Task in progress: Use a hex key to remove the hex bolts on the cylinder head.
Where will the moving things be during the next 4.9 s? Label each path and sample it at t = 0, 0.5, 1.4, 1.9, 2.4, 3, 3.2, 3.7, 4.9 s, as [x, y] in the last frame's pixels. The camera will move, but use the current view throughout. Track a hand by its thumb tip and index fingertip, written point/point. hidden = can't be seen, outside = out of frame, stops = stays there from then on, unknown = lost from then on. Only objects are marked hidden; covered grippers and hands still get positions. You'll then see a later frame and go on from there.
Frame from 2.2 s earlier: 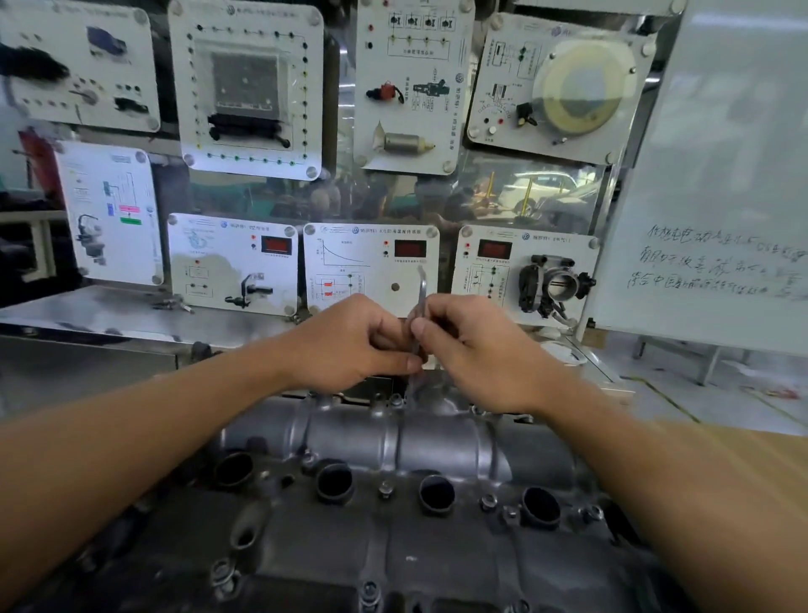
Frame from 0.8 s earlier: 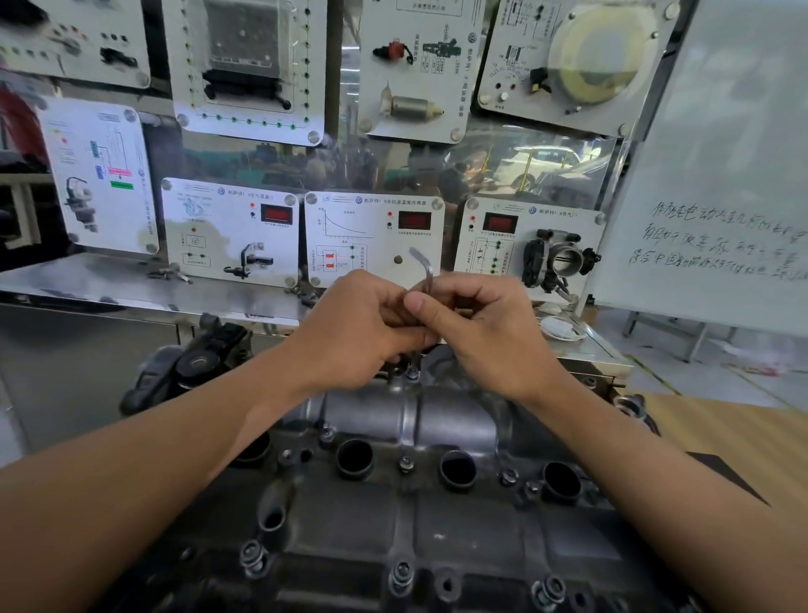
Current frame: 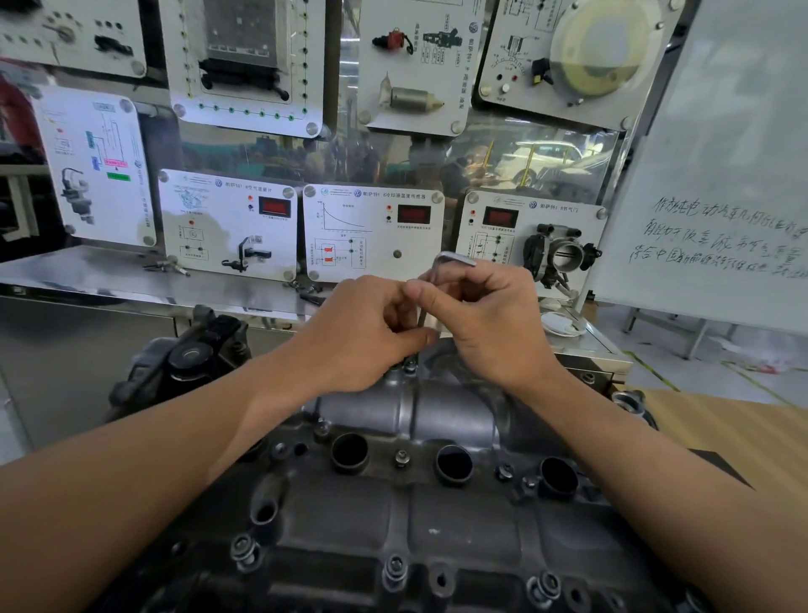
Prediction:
left hand: [433, 334]/[416, 330] [423, 327]/[425, 326] [435, 321]/[433, 319] [434, 324]/[428, 312] [428, 330]/[426, 316] [435, 322]/[430, 316] [423, 326]/[434, 327] [426, 337]/[440, 320] [440, 321]/[433, 308]
right hand: [409, 291]/[419, 297] [413, 285]/[402, 274] [412, 282]/[409, 290] [412, 281]/[410, 295] [413, 282]/[417, 294] [422, 275]/[419, 297] [425, 272]/[418, 299] [421, 282]/[411, 289] [418, 277]/[420, 277]

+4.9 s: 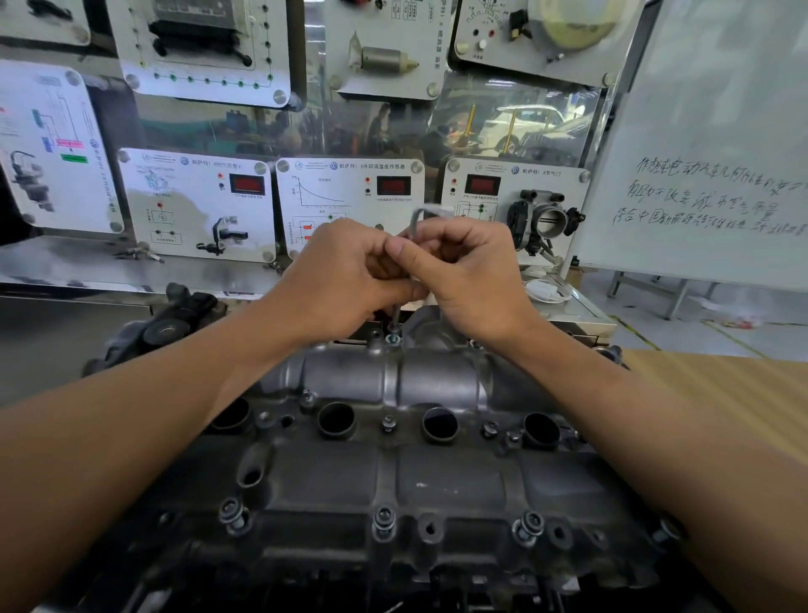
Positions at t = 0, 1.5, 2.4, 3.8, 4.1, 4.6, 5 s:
L-shaped metal hex key: [407, 263] [409, 260] [405, 258] [295, 260] [302, 261] [302, 267] [305, 269]
silver hex socket bolt: [393, 339] [392, 340] [392, 338] [374, 335] [374, 335] [374, 335] hidden
left hand: [421, 292]/[413, 279] [435, 303]/[404, 292] [434, 304]/[414, 283] [295, 299]/[301, 298] [311, 291]/[319, 290] [308, 304]/[311, 309] [323, 291]/[318, 288]
right hand: [395, 246]/[397, 247] [393, 248]/[391, 249] [393, 247]/[391, 247] [285, 223]/[308, 263] [293, 226]/[310, 264] [294, 225]/[312, 259] [289, 251]/[284, 261]

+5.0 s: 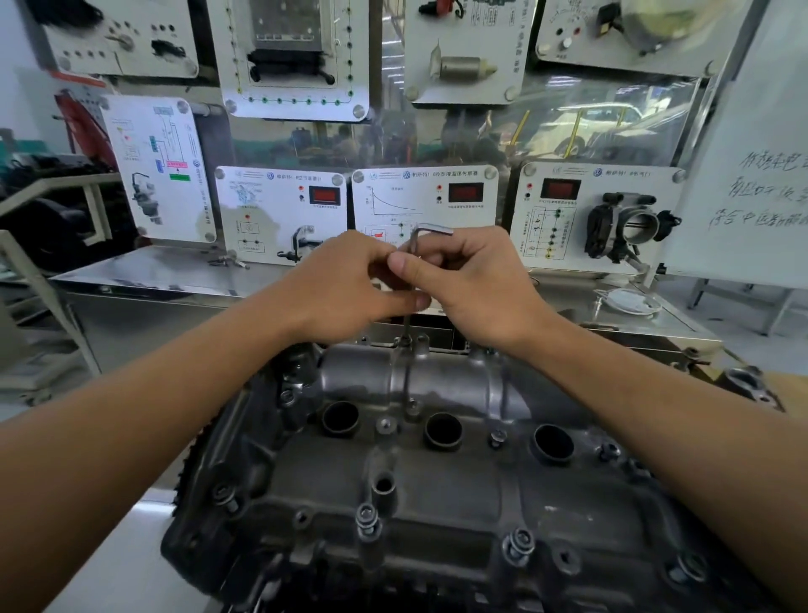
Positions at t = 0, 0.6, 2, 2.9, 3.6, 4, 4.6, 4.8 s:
right hand: [397, 261]/[392, 270] [391, 263]/[393, 257] [393, 257]/[392, 254] [398, 253]/[397, 256] [401, 253]/[401, 252] stops

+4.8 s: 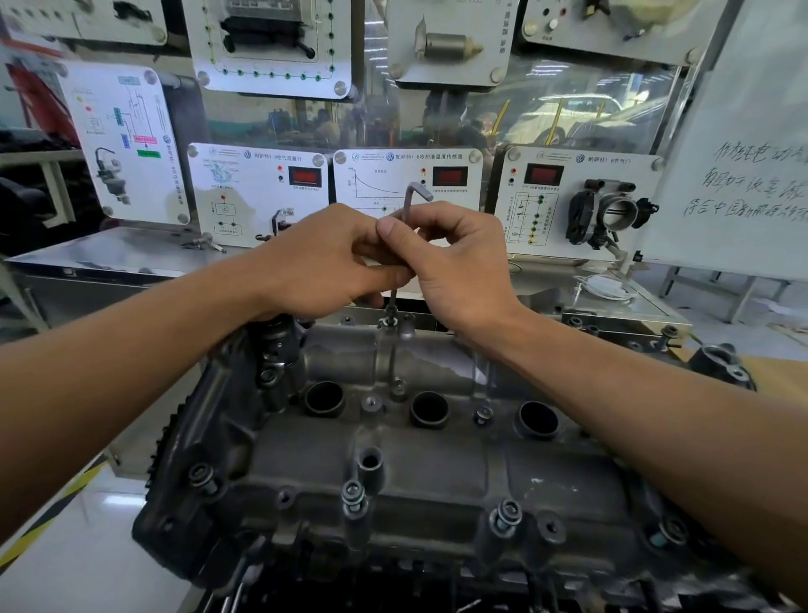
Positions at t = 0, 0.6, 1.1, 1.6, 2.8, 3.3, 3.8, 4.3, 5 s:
left hand: [408, 276]/[415, 276] [411, 270]/[409, 251] [401, 270]/[403, 270] [408, 274]/[394, 268] [418, 265]/[397, 268] [400, 265]/[415, 264] [410, 260]/[394, 273] [421, 268]/[417, 259] [417, 256]/[402, 257]
right hand: [385, 226]/[389, 229] [379, 216]/[379, 217] [382, 204]/[379, 229] [373, 210]/[373, 230] [374, 217]/[376, 212] [374, 216]/[378, 213] [371, 225]/[373, 220] [377, 222]/[378, 218] [381, 222]/[380, 219]

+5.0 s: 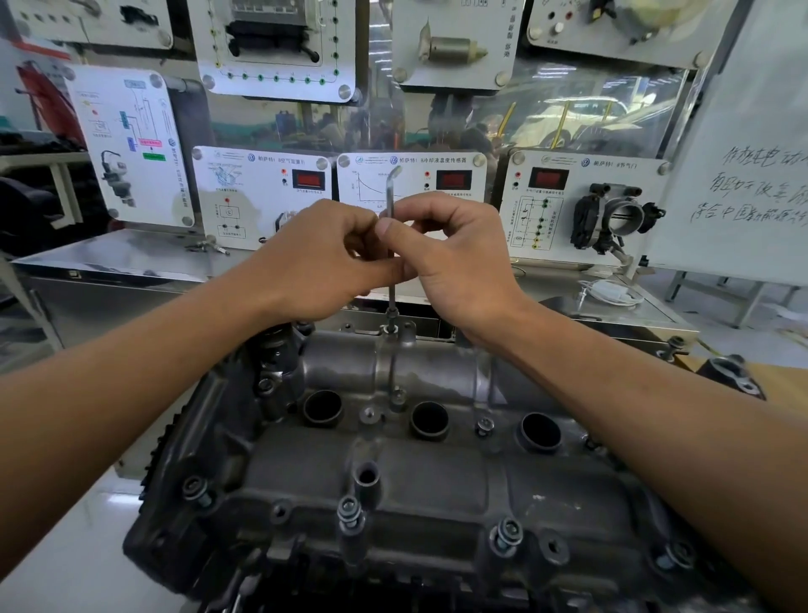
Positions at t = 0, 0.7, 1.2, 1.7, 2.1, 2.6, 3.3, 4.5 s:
L-shaped metal hex key: [391, 244] [407, 220] [394, 187] [307, 248] [294, 249] [292, 247] [293, 223] [290, 248]
left hand: [418, 263]/[403, 264] [391, 323]/[402, 317] [380, 268]/[399, 243] [304, 268]/[325, 264] [303, 255]/[319, 270] [299, 253]/[314, 264] [307, 259]/[299, 273] [303, 250]/[310, 238]
right hand: [382, 228]/[382, 225] [395, 193]/[392, 195] [382, 154]/[375, 176] [295, 229]/[312, 263] [284, 223]/[306, 256] [284, 223]/[291, 251] [290, 166]/[296, 219] [275, 221]/[270, 236]

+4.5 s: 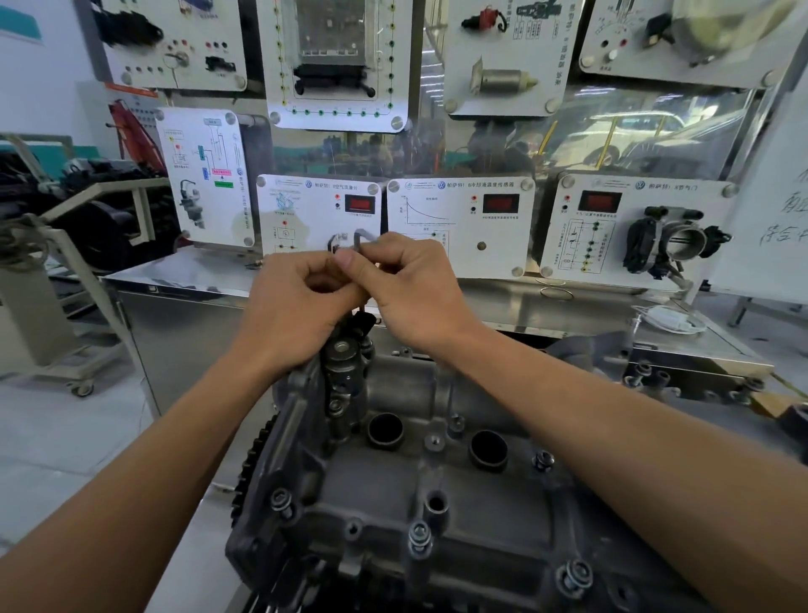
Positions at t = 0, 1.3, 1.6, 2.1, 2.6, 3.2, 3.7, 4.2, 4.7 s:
left hand: [370, 281]/[377, 270] [366, 277]/[389, 270] [374, 283]/[367, 281] [373, 286]/[379, 264] [371, 285]/[379, 275] [373, 285]/[370, 282] [384, 284]/[381, 276] [384, 288]/[370, 286] [387, 290]/[393, 270]
right hand: [346, 254]/[341, 267] [356, 263]/[354, 271] [341, 266]/[342, 262] [341, 264]/[340, 261] [345, 258]/[342, 268] [346, 264]/[353, 261] [348, 259]/[360, 261] stops

